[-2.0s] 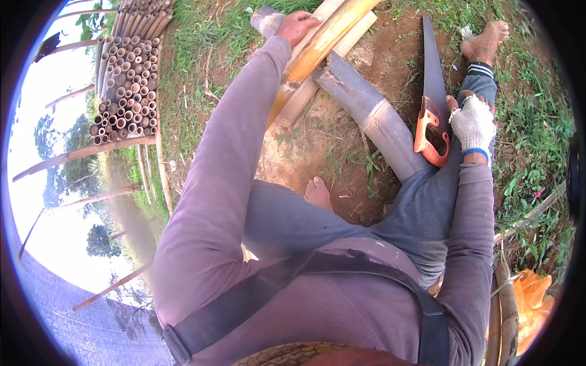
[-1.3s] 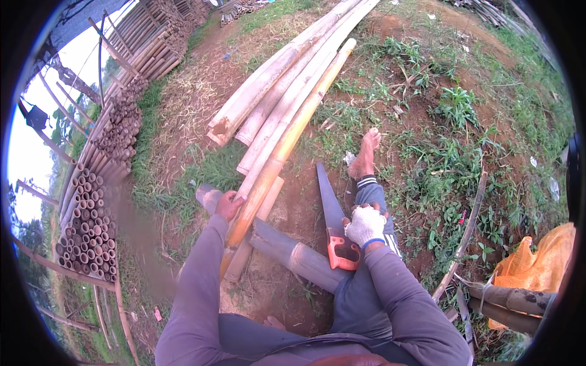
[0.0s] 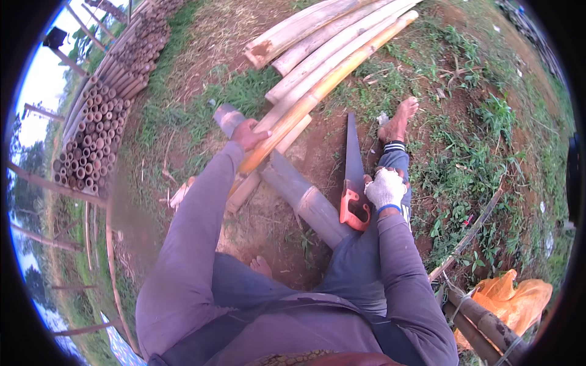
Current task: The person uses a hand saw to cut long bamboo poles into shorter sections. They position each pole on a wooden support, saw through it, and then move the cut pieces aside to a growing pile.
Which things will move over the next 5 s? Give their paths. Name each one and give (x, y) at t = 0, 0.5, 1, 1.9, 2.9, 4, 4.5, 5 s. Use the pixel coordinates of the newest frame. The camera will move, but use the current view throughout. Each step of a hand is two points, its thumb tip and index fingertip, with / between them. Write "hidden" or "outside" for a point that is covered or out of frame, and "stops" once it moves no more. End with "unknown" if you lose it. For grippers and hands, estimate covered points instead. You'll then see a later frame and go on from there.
hand saw with orange handle: (353, 174) (353, 174) (353, 174) (353, 174) (353, 174) (360, 170) (361, 177) (275, 204)
thick yellow bamboo pole: (270, 142) (270, 142) (270, 142) (270, 142) (270, 142) (193, 238) (185, 242) (184, 242)
thin pale bamboo stick: (322, 70) (211, 138) (243, 199) (200, 256) (193, 250) (187, 234) (181, 237) (180, 237)
left hand: (271, 133)/(261, 126) (180, 248)/(163, 242) (182, 298)/(170, 289) (201, 277)/(178, 260) (172, 274)/(168, 267) (233, 207)/(217, 183) (239, 176)/(232, 167) (237, 173)/(234, 165)
right hand: (369, 180)/(380, 175) (369, 173)/(379, 165) (367, 186)/(376, 179) (261, 208)/(253, 196) (222, 225)/(213, 213) (349, 193)/(364, 190) (348, 198)/(358, 201) (277, 241)/(284, 220)

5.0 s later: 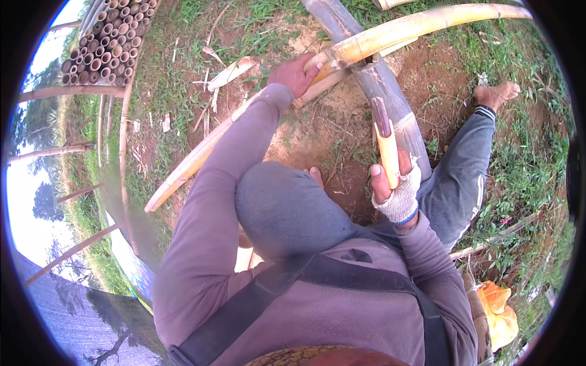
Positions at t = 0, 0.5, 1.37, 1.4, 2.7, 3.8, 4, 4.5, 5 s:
hand saw with orange handle: (381, 119) (361, 108) (357, 108) (352, 101) (364, 131) (359, 136) (287, 88) (289, 81) (293, 84)
thick yellow bamboo pole: (220, 137) (219, 138) (231, 135) (230, 137) (228, 131) stops
thin pale bamboo stick: (218, 132) (216, 132) (230, 128) (230, 130) (212, 189) stops
left hand: (319, 64)/(311, 55) (320, 66)/(312, 56) (324, 67)/(314, 59) (325, 69)/(315, 59) (275, 112)/(268, 90) (274, 109)/(269, 89) stops
right hand: (373, 166)/(387, 143) (375, 154)/(377, 145) (373, 151)/(378, 150) (371, 145)/(376, 144) (388, 173)/(399, 149) (386, 175)/(399, 147) (355, 102)/(364, 81) (357, 95)/(368, 77) (359, 94)/(371, 75)

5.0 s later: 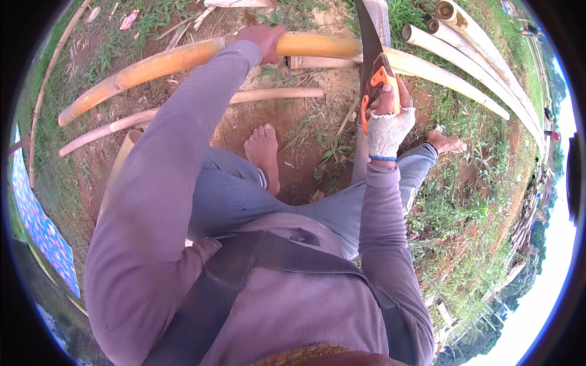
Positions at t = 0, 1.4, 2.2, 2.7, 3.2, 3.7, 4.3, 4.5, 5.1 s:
hand saw with orange handle: (374, 55) (384, 57) (371, 142) (372, 106) (369, 116) (371, 85) (381, 85) (380, 83) (373, 52)
thick yellow bamboo pole: (211, 51) (199, 50) (195, 52) (195, 52) (194, 52) (192, 53) (213, 44) stops
left hand: (270, 54)/(276, 35) (267, 58)/(272, 32) (261, 60)/(266, 36) (262, 59)/(266, 33) (262, 58)/(268, 31) (263, 58)/(268, 34) (263, 52)/(264, 29) (262, 53)/(264, 31) (264, 55)/(268, 34)
right hand: (384, 92)/(392, 83) (376, 94)/(389, 85) (365, 179)/(380, 164) (370, 144)/(384, 130) (367, 151)/(382, 138) (368, 125)/(385, 112) (375, 123)/(393, 111) (374, 123)/(393, 111) (377, 91)/(387, 81)

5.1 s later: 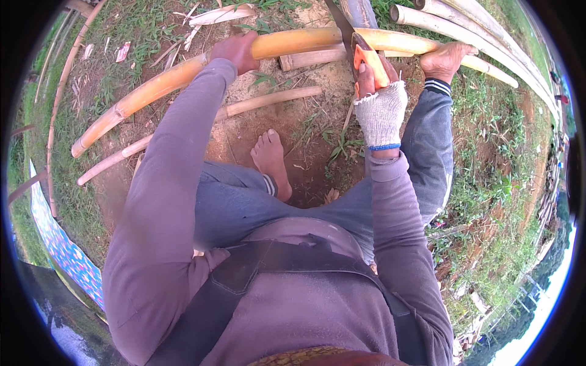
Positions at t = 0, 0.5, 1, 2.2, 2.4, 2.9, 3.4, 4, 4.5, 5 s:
hand saw with orange handle: (353, 38) (354, 43) (347, 33) (357, 100) (355, 87) (354, 88) (358, 98) (349, 54) (348, 58) (356, 69)
thick yellow bamboo pole: (200, 66) (199, 67) (194, 69) (189, 74) (192, 73) (190, 74) (192, 73) (196, 70) (192, 73) (200, 76)
left hand: (254, 64)/(253, 43) (252, 66)/(250, 45) (253, 64)/(252, 44) (245, 67)/(243, 47) (249, 66)/(248, 46) (253, 65)/(252, 44) (247, 66)/(247, 45) (248, 63)/(248, 41) (247, 64)/(245, 41) (283, 66)/(276, 44)
right hand: (365, 77)/(374, 66) (364, 79)/(371, 67) (361, 66)/(366, 55) (371, 144)/(383, 125) (369, 122)/(378, 107) (374, 125)/(380, 110) (371, 130)/(379, 114) (359, 87)/(367, 75) (353, 94)/(369, 81) (370, 113)/(377, 112)

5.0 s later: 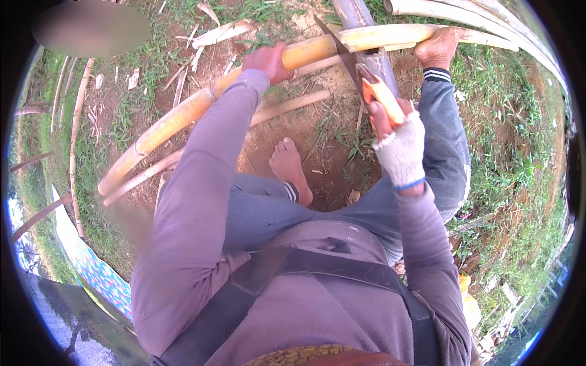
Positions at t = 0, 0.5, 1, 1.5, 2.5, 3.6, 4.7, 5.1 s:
hand saw with orange handle: (357, 69) (344, 56) (344, 56) (353, 56) (343, 51) (356, 90) (328, 110) (328, 110)
thick yellow bamboo pole: (212, 92) (210, 92) (209, 94) (219, 88) (222, 89) (245, 92) (167, 275) (143, 270)
left hand: (291, 74)/(281, 54) (286, 72)/(278, 52) (286, 73)/(279, 50) (283, 69)/(277, 46) (287, 68)/(278, 46) (286, 74)/(279, 48) (130, 185)/(141, 204) (114, 219)/(117, 191)
right hand: (377, 111)/(384, 109) (362, 89)/(369, 85) (362, 94)/(368, 93) (357, 93)/(364, 92) (361, 91)/(366, 88) (368, 117)/(374, 119) (373, 178)/(356, 113) (391, 357)/outside

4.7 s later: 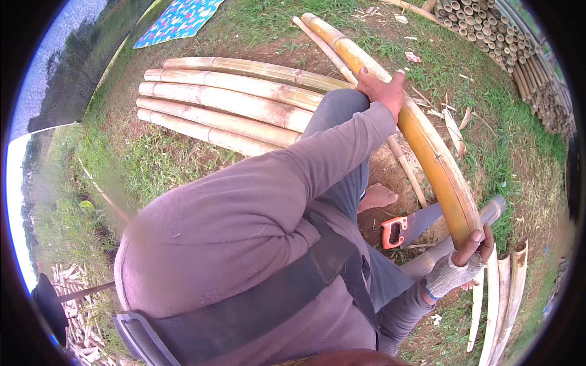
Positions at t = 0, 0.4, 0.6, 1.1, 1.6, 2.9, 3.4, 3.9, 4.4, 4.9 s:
thick yellow bamboo pole: (407, 112) (391, 82) (397, 72) (202, 86) (258, 62) (409, 133) stops
long cream bamboo section: (477, 302) (477, 302) (477, 302) (477, 302) (477, 302) (477, 302) (477, 302) (502, 302) (488, 245) (447, 172)
left hand: (402, 75)/(365, 72) (371, 49)/(382, 55) (355, 35)/(370, 45) (245, 55)/(250, 61) (243, 60)/(212, 76) (348, 108)/(362, 102) (374, 107)/(385, 103) (456, 218)/(479, 219) (441, 121)/(463, 124) (416, 113)/(432, 95)
right hand: (483, 233)/(483, 224) (472, 280)/(505, 262) (498, 289)/(524, 264) (478, 175)/(476, 158) (433, 263)/(435, 266) (400, 262)/(408, 263) (415, 247)/(417, 250) (404, 241)/(406, 245) (413, 252)/(411, 256) (406, 254)/(410, 257)

